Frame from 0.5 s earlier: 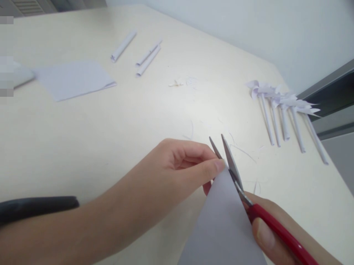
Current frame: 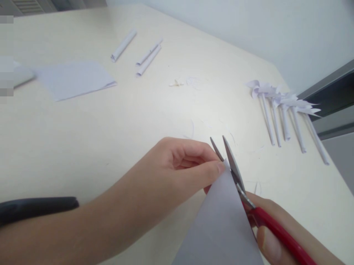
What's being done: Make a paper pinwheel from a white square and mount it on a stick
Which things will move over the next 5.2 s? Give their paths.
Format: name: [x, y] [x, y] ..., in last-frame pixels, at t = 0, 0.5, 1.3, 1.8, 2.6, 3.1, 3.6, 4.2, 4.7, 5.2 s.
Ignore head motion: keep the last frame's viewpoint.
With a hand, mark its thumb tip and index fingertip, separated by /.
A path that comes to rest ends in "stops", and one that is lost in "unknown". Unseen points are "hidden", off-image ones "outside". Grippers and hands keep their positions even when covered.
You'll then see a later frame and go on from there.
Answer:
white creased paper square: [221, 232] [225, 234] [231, 235] [228, 240] [211, 194] [221, 186] [233, 155] [224, 144] [214, 149] [217, 164]
red-handled scissors: hidden [258, 216] [256, 210] [253, 190] [249, 167] [250, 185] stops
left hand: [225, 168]/[232, 192] [227, 165]/[230, 192] [223, 169]/[221, 198] [221, 170]/[220, 196] [230, 155]/[227, 156] [237, 151]/[229, 147] [234, 191]/[229, 138] [216, 136]/[227, 132] [221, 150]/[219, 130] [226, 162]/[224, 145]

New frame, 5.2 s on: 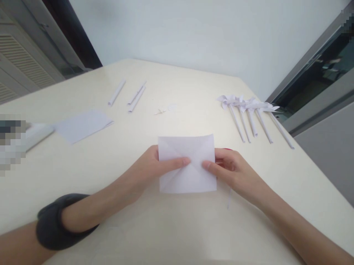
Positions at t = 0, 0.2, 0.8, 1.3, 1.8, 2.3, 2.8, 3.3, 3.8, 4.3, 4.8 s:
white creased paper square: [188, 164] [187, 161] [191, 159] [196, 166] [203, 166] [192, 165] [191, 167] [194, 170] [200, 160] [195, 175] [194, 183]
left hand: [191, 161]/[193, 151] [190, 156]/[193, 148] [188, 153]/[195, 151] [195, 169]/[200, 158] [187, 169]/[196, 158] [188, 167]/[194, 150] [191, 163]/[196, 152] [192, 163]/[198, 157] [189, 153]/[195, 147] [190, 156]/[192, 157] [194, 179]/[195, 168]
right hand: [202, 162]/[201, 173] [204, 162]/[201, 170] [206, 163]/[207, 174] [206, 157]/[206, 160] [216, 146]/[221, 151] [206, 159]/[205, 157] [204, 160]/[208, 163] [206, 159]/[211, 163] [214, 150]/[212, 152] [208, 157]/[213, 166] [201, 164]/[209, 172]

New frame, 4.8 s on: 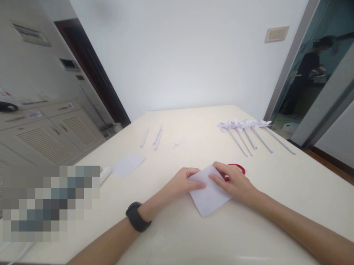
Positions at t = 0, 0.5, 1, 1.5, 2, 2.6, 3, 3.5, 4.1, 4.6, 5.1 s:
white creased paper square: [209, 190] [210, 194] [204, 179] [205, 176] [206, 169] [204, 174] [200, 171] [196, 166] [190, 157] [183, 149] [186, 144]
red-handled scissors: [230, 172] [230, 172] [230, 172] [230, 172] [230, 172] [230, 172] [230, 172] [225, 175] [220, 158] [221, 155] [219, 163]
left hand: [208, 186]/[209, 180] [211, 193]/[212, 184] [205, 177]/[205, 175] [205, 174]/[205, 172] [200, 168]/[203, 167] [202, 174]/[202, 169] [198, 170]/[199, 168] [186, 166]/[192, 163] [182, 158]/[183, 150] [176, 154]/[178, 150] [178, 150]/[179, 153]
right hand: [211, 175]/[218, 180] [211, 180]/[216, 184] [212, 173]/[216, 177] [213, 169]/[216, 174] [220, 159]/[224, 169] [218, 164]/[220, 171] [220, 161]/[220, 168] [232, 178]/[227, 175] [222, 167]/[223, 169] [228, 155]/[230, 183] [222, 161]/[219, 183]

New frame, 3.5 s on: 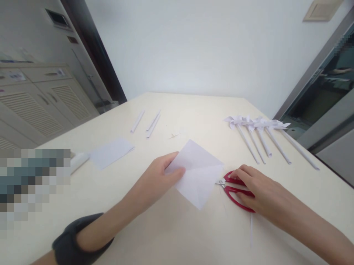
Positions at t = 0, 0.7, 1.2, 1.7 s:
white creased paper square: [195, 172] [190, 160] [181, 146] [186, 140]
red-handled scissors: [231, 187] [236, 171] [240, 169] [234, 179]
left hand: [182, 170]/[191, 166] [178, 160]/[181, 147] [170, 152]/[174, 145] [174, 147]/[175, 151]
right hand: [239, 191]/[232, 186] [234, 183]/[234, 184] [250, 169]/[247, 214] [236, 173]/[226, 206]

